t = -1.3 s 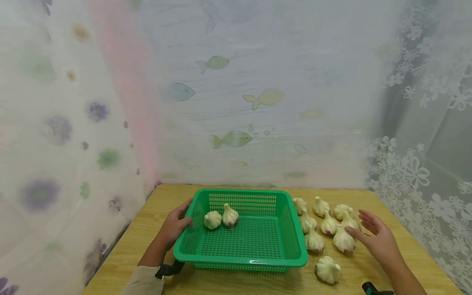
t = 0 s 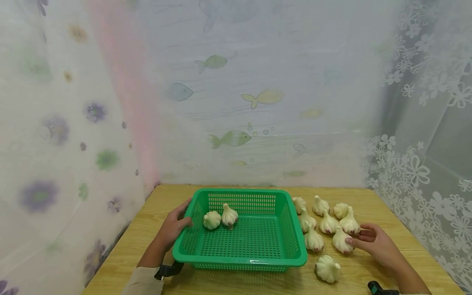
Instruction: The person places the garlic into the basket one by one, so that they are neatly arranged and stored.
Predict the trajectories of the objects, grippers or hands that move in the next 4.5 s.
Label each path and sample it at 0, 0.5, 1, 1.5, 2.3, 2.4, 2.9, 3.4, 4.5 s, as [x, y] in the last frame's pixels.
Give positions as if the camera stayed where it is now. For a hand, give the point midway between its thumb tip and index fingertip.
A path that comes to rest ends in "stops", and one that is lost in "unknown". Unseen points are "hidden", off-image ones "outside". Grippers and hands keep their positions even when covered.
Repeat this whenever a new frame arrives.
white garlic bulb: [342, 241] [344, 244] [346, 239] [344, 239] [346, 245] [346, 245] [349, 245] [348, 244] [338, 221]
right hand: [353, 229] [352, 236] [350, 240] [349, 239] [348, 240] [349, 240] [350, 240] [350, 241] [339, 217]

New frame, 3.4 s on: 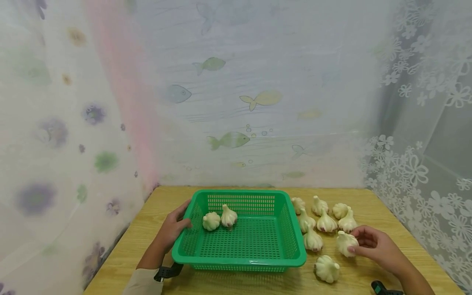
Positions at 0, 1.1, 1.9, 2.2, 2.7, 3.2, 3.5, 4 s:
white garlic bulb: [347, 244] [336, 221] [316, 209] [307, 207] [293, 203] [277, 201] [273, 202] [264, 199]
right hand: [349, 240] [338, 217] [315, 206] [308, 203] [293, 201] [277, 199] [273, 199] [264, 198]

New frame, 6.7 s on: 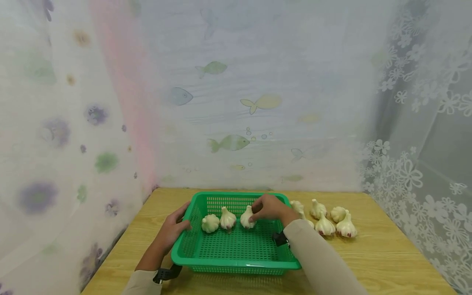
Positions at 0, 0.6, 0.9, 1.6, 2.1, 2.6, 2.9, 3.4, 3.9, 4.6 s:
right hand: [247, 217] [247, 216] [247, 216] [246, 209] [255, 199] [283, 200] [294, 201] [323, 198] [352, 203] [349, 216]

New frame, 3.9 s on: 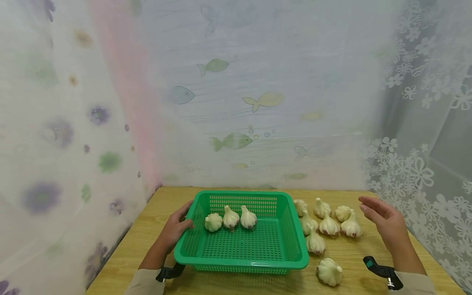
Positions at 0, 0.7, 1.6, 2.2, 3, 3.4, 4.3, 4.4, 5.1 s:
white garlic bulb: [351, 226] [351, 226] [351, 226] [351, 226] [350, 221] [349, 216] [337, 199] [334, 196] [309, 181]
right hand: [359, 202] [356, 216] [350, 222] [350, 223] [351, 219] [349, 213] [337, 196] [335, 194] [310, 178]

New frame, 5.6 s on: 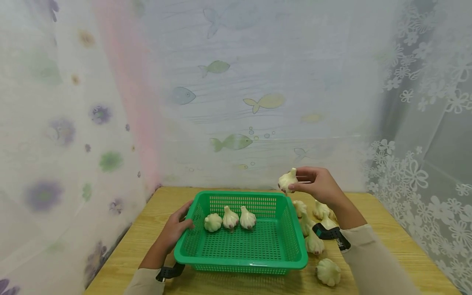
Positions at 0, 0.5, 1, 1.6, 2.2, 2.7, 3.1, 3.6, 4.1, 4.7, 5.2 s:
white garlic bulb: [288, 182] [271, 190] [266, 199] [265, 210] [265, 217] stops
right hand: [289, 179] [272, 187] [264, 198] [262, 207] [260, 212] [260, 215] [260, 216] [261, 218] [265, 219] [260, 211] [267, 204]

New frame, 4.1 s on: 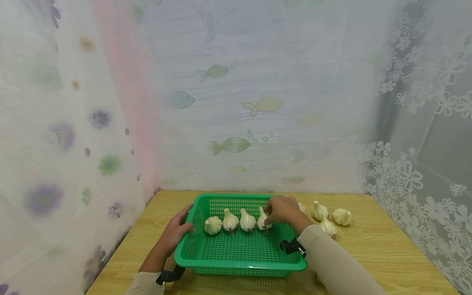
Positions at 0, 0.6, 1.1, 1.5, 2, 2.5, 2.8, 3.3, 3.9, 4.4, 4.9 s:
white garlic bulb: [326, 273] [326, 273] [326, 273] [326, 273] [326, 273] [326, 273] [326, 273] [326, 273] [326, 273] [327, 272] [333, 266]
right hand: [264, 221] [260, 213] [267, 206] [277, 206] [296, 212] [312, 223] [319, 235] [325, 247] [328, 257] [328, 266] [332, 259]

